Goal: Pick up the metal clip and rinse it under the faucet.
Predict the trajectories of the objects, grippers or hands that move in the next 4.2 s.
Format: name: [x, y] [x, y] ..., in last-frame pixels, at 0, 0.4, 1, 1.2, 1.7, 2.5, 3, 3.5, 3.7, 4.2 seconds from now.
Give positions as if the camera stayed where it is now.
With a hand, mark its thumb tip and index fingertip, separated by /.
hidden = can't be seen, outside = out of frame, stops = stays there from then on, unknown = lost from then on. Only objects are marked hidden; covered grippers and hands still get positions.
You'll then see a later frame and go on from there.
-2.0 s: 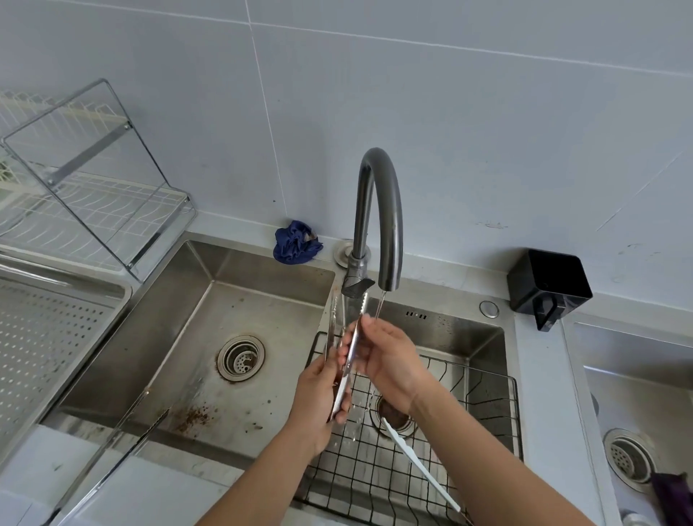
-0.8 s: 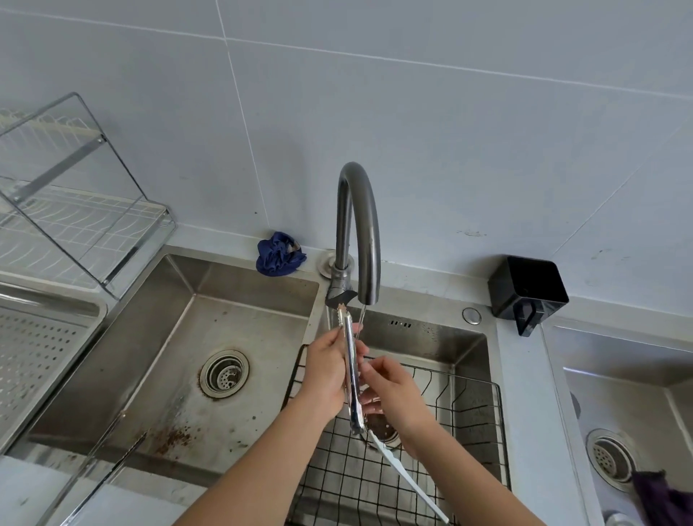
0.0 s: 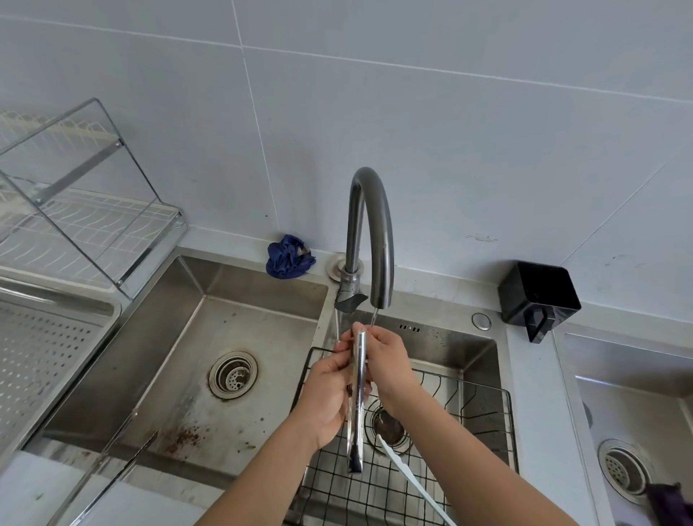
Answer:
metal tongs: [357, 399] [349, 396] [353, 398] [341, 399] [340, 400] [345, 373] [346, 396] [352, 390] [347, 374] [356, 324]
left hand: [361, 366]/[376, 357] [349, 360]/[367, 353] [338, 348]/[372, 362] [360, 389]/[362, 373] [354, 397]/[359, 390] [346, 391]/[340, 400] [359, 369]/[364, 368] [373, 371]/[372, 372] [360, 339]/[373, 335] [381, 313]/[373, 316]
right hand: [353, 326]/[341, 344] [340, 332]/[328, 342] [356, 324]/[357, 349] [354, 347]/[347, 347] [354, 340]/[352, 350] [359, 335]/[351, 345] [361, 315]/[352, 339] [362, 317]/[349, 329] [348, 324]/[338, 312] [359, 344]/[354, 332]

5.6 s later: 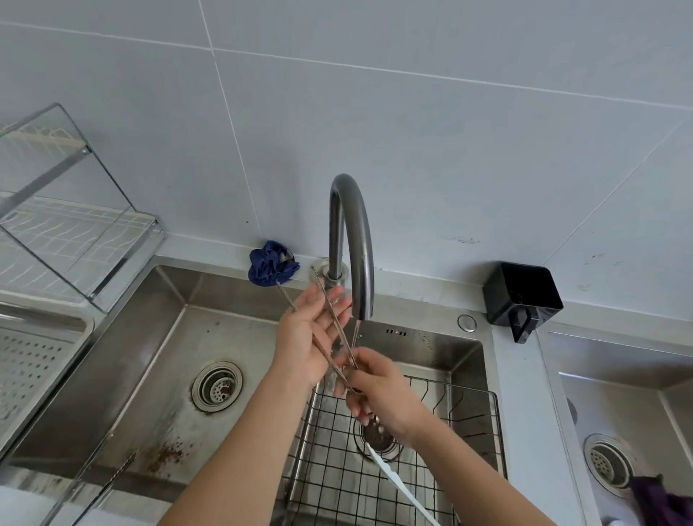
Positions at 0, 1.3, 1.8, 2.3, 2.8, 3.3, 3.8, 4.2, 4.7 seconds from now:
metal tongs: [334, 342] [335, 325] [357, 354] [305, 320] [311, 320] [310, 353] [362, 378] [347, 347] [337, 333]
left hand: [326, 297]/[331, 284] [340, 300]/[353, 299] [329, 293]/[351, 297] [305, 294]/[307, 285] [299, 294]/[298, 270] [303, 313]/[306, 300] [390, 348]/[379, 363] [362, 327]/[349, 347] [357, 317]/[348, 331]
right hand: [342, 362]/[337, 370] [350, 339]/[345, 349] [365, 375]/[364, 373] [319, 315]/[327, 328] [355, 333]/[339, 332] [329, 364]/[322, 386] [361, 392]/[347, 398] [343, 377]/[340, 365] [332, 361]/[332, 354]

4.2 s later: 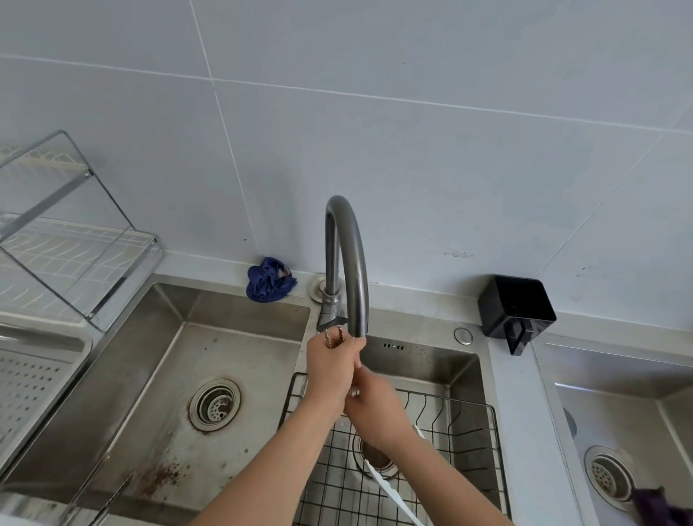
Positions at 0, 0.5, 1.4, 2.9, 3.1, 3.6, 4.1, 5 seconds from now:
metal tongs: [344, 363] [335, 349] [393, 445] [400, 501] stops
metal tongs: [97, 496] [97, 496] [97, 496] [97, 496] outside [93, 510] [190, 457] [325, 444]
left hand: [359, 343]/[346, 363] [354, 333]/[345, 347] [314, 482]/[305, 429] [121, 519]/[89, 499] outside/[70, 513] outside/[77, 525] [200, 476]/[182, 447] [328, 429]/[347, 429]
right hand: [340, 393]/[337, 382] [330, 377]/[330, 370] [384, 471]/[403, 426] outside/[352, 516] outside/[350, 515] [338, 513]/[347, 493] [337, 516]/[346, 493] [346, 378]/[342, 403]

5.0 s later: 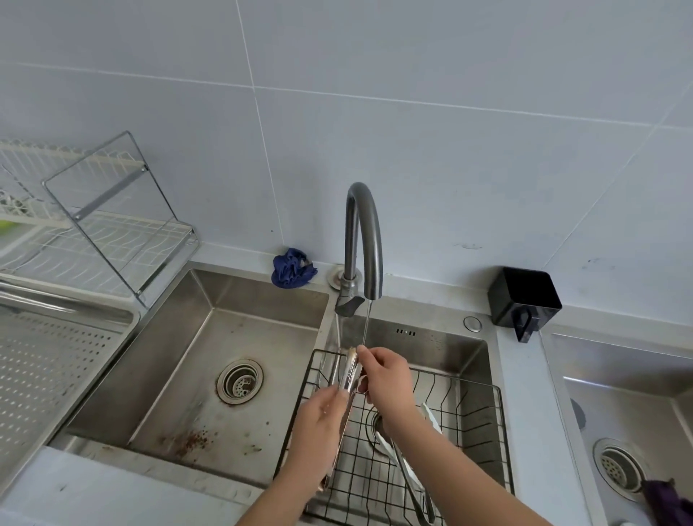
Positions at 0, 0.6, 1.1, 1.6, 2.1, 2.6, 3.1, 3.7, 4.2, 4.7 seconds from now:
metal tongs: [341, 407] [338, 395] [345, 390] [344, 392] [352, 389] [347, 385] [354, 391] [352, 387] [341, 364] [346, 362]
left hand: [344, 388]/[361, 388] [338, 368]/[353, 380] [343, 357]/[361, 353] [338, 349]/[353, 347] [340, 347]/[360, 352] [345, 346]/[364, 355] [353, 348]/[374, 358] [358, 344]/[373, 359] [349, 368]/[355, 352] [354, 370]/[354, 375]
right hand: [361, 348]/[357, 370] [350, 349]/[344, 353] [364, 325]/[359, 337] [361, 327]/[355, 334] [372, 318]/[361, 341] [366, 324]/[351, 330] [362, 334]/[358, 337] [357, 336]/[352, 330] [356, 332]/[354, 326] [370, 317]/[365, 335]

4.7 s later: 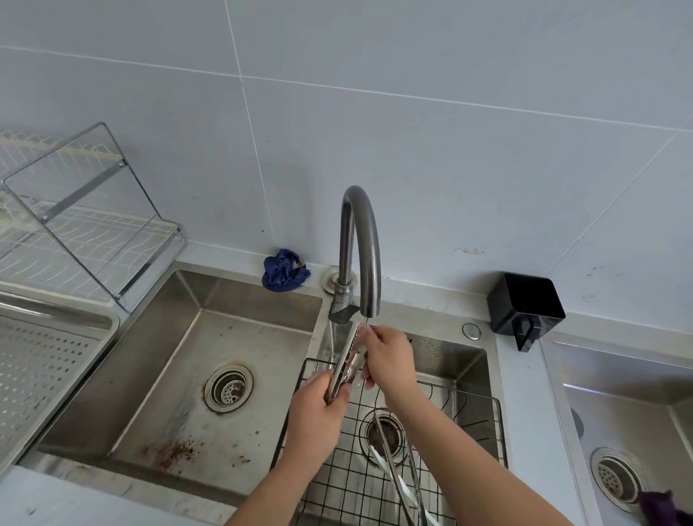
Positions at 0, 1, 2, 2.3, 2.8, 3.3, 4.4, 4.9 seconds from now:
metal tongs: [340, 374] [337, 374] [348, 375] [367, 373] [372, 365] [357, 344] [376, 371] [348, 328]
left hand: [348, 386]/[348, 392] [342, 381]/[349, 370] [359, 364]/[366, 363] [352, 336]/[365, 340] [353, 312]/[367, 328] [362, 304]/[358, 304] [383, 311]/[378, 313] [366, 323]/[366, 304]
right hand: [366, 329]/[360, 348] [355, 321]/[343, 344] [346, 368]/[341, 349] [372, 390]/[361, 373] [358, 381]/[371, 389] [349, 371]/[351, 350] [362, 398]/[366, 374] [343, 360]/[346, 334]

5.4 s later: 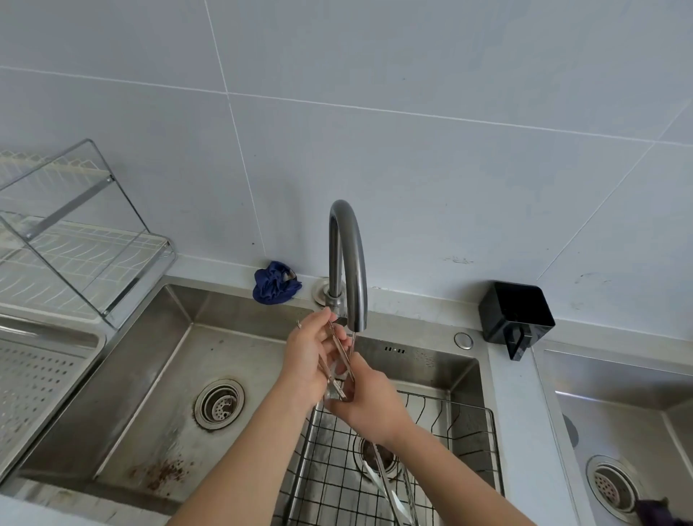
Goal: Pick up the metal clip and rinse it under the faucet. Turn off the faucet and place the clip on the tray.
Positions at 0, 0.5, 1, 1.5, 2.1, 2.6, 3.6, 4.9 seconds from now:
metal tongs: [336, 363] [348, 381] [356, 379] [311, 337] [366, 367] [330, 359] [349, 484] [342, 499]
left hand: [334, 313]/[341, 317] [334, 313]/[361, 329] [349, 316]/[362, 337] [267, 269]/[280, 290] [327, 307]/[337, 313] [283, 335]/[294, 333] [300, 477]/[288, 421] [304, 481]/[290, 423]
right hand: [330, 401]/[338, 374] [317, 421]/[345, 407] [339, 397]/[343, 403] [302, 351]/[316, 341] [375, 334]/[358, 365] [340, 340]/[323, 360] [331, 495]/[359, 474] [343, 320]/[359, 339]

